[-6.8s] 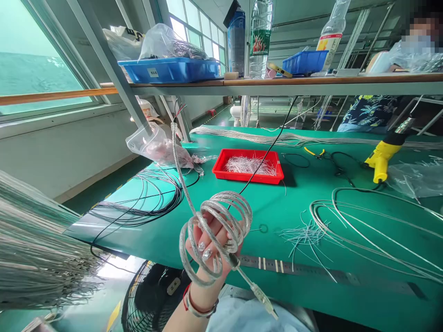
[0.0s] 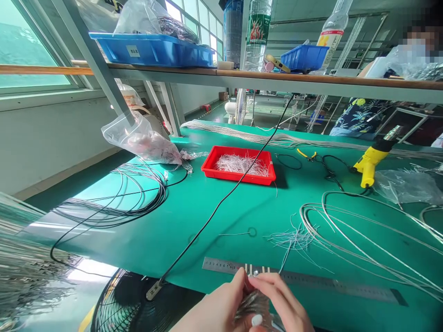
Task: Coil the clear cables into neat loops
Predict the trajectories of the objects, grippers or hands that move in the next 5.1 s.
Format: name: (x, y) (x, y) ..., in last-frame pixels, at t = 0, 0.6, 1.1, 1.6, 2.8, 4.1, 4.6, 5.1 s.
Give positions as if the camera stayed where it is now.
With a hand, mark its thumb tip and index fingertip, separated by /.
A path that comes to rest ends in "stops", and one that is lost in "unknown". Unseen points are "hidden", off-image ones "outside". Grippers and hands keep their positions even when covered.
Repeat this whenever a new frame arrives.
clear coiled USB cable: (253, 308) (254, 313) (254, 308) (255, 312) (255, 301) (259, 286) (261, 295) (262, 302)
left hand: (264, 315)/(264, 297) outside/(258, 305) outside/(261, 288) outside/(263, 293) (261, 310)/(257, 299) (275, 287)/(271, 287) (275, 297)/(269, 288) (276, 302)/(269, 296)

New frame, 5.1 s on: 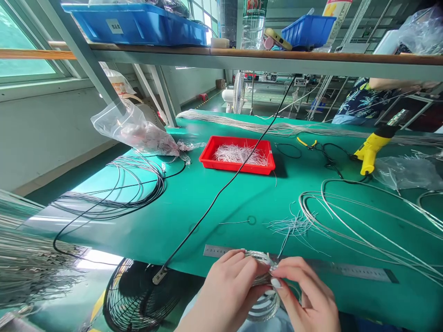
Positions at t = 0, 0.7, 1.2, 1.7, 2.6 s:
clear coiled USB cable: (260, 286) (261, 290) (261, 299) (257, 313) (251, 285)
left hand: (274, 286)/(267, 280) (270, 281)/(269, 279) (270, 288)/(272, 288) (266, 293)/(264, 295) (262, 284)/(261, 275)
right hand: (276, 279)/(272, 278) (278, 277)/(273, 279) (294, 291)/(285, 286) (285, 300)/(271, 293) (277, 280)/(260, 275)

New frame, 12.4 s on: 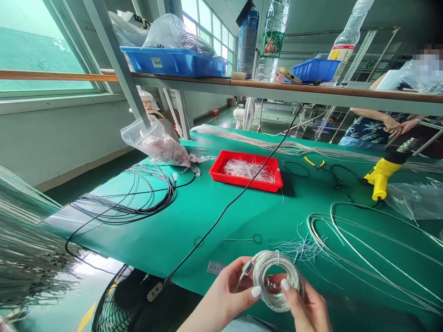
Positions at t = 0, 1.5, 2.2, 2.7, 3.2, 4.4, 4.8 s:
clear coiled USB cable: (276, 281) (253, 309) (243, 273) (238, 258) (207, 245) (212, 251) (212, 248)
left hand: (264, 289)/(263, 267) (257, 281)/(257, 288) unknown

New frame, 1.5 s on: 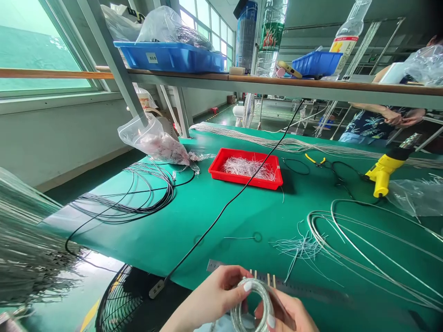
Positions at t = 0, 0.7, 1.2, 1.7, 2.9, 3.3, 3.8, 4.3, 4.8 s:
clear coiled USB cable: (252, 309) (242, 272) (237, 256) (206, 244) (211, 250) (211, 247) (212, 246) (214, 243) (235, 257)

